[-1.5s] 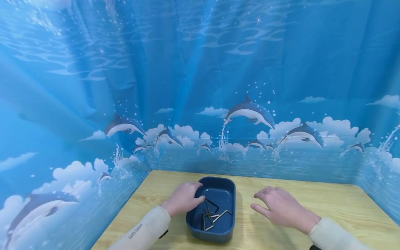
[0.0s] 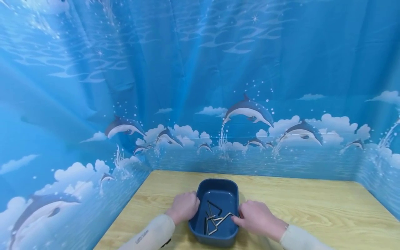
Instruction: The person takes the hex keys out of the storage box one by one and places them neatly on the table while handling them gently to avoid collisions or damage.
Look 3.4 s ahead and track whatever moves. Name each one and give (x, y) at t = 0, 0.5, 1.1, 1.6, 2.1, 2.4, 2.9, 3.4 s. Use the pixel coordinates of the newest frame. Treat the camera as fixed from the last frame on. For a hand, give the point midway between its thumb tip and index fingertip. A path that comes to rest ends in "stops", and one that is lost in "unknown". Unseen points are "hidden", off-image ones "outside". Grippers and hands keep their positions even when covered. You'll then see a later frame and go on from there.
right hand: (237, 221) (238, 222) (238, 221) (239, 221) (239, 220) (230, 209) (219, 206) (216, 205)

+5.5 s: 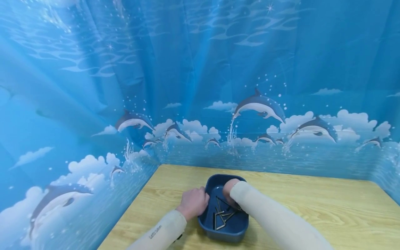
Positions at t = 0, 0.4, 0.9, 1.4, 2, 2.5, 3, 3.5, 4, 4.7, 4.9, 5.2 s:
silver hex key: (232, 214) (230, 212) (231, 207) (238, 200) (257, 208) (263, 218) (265, 217) (262, 213) (263, 214) (263, 219) (261, 217) (260, 215)
right hand: (235, 204) (233, 205) (233, 201) (243, 191) (261, 198) (267, 206) (266, 208) (263, 207) (263, 205) (263, 214) (262, 213) (261, 212)

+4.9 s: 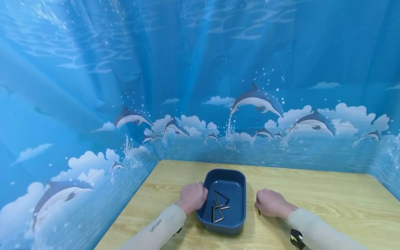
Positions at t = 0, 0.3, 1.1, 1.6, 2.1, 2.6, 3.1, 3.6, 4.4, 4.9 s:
silver hex key: (259, 211) (257, 209) (255, 206) (255, 206) (255, 202) stops
right hand: (260, 207) (258, 205) (256, 202) (256, 202) (256, 202) (251, 189) (235, 186) (226, 195) (226, 200) (226, 201)

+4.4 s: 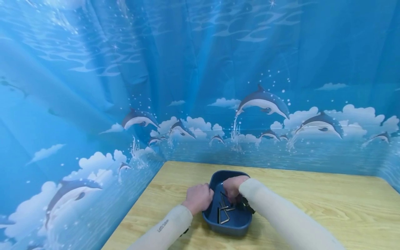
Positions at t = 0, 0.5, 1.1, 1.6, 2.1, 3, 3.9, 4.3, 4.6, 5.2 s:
black hex key: (226, 196) (224, 197) (224, 198) (227, 197) (229, 195) (245, 195) (270, 213) (274, 219) (275, 220) (275, 225)
right hand: (232, 202) (232, 202) (231, 203) (225, 203) (231, 195) (245, 195) (267, 204) (270, 209) (269, 211) (275, 216)

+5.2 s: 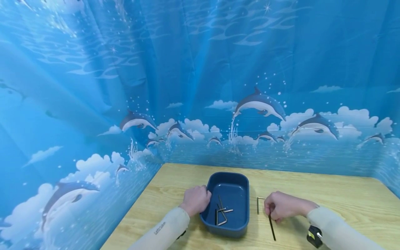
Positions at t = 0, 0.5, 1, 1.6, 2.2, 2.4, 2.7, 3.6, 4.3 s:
black hex key: (272, 226) (275, 225) (277, 227) (274, 222) (269, 216) (268, 214) (267, 212) stops
right hand: (272, 217) (273, 215) (276, 218) (273, 217) (270, 212) (269, 211) (269, 210) (268, 207) (268, 206)

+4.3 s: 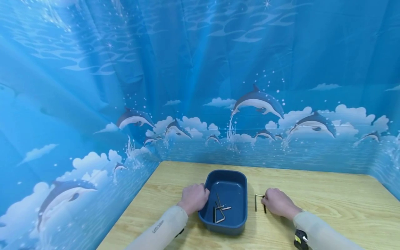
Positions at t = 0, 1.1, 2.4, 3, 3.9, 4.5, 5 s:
right hand: (266, 204) (266, 203) (250, 191) (229, 197) (219, 202) (220, 202) (226, 199)

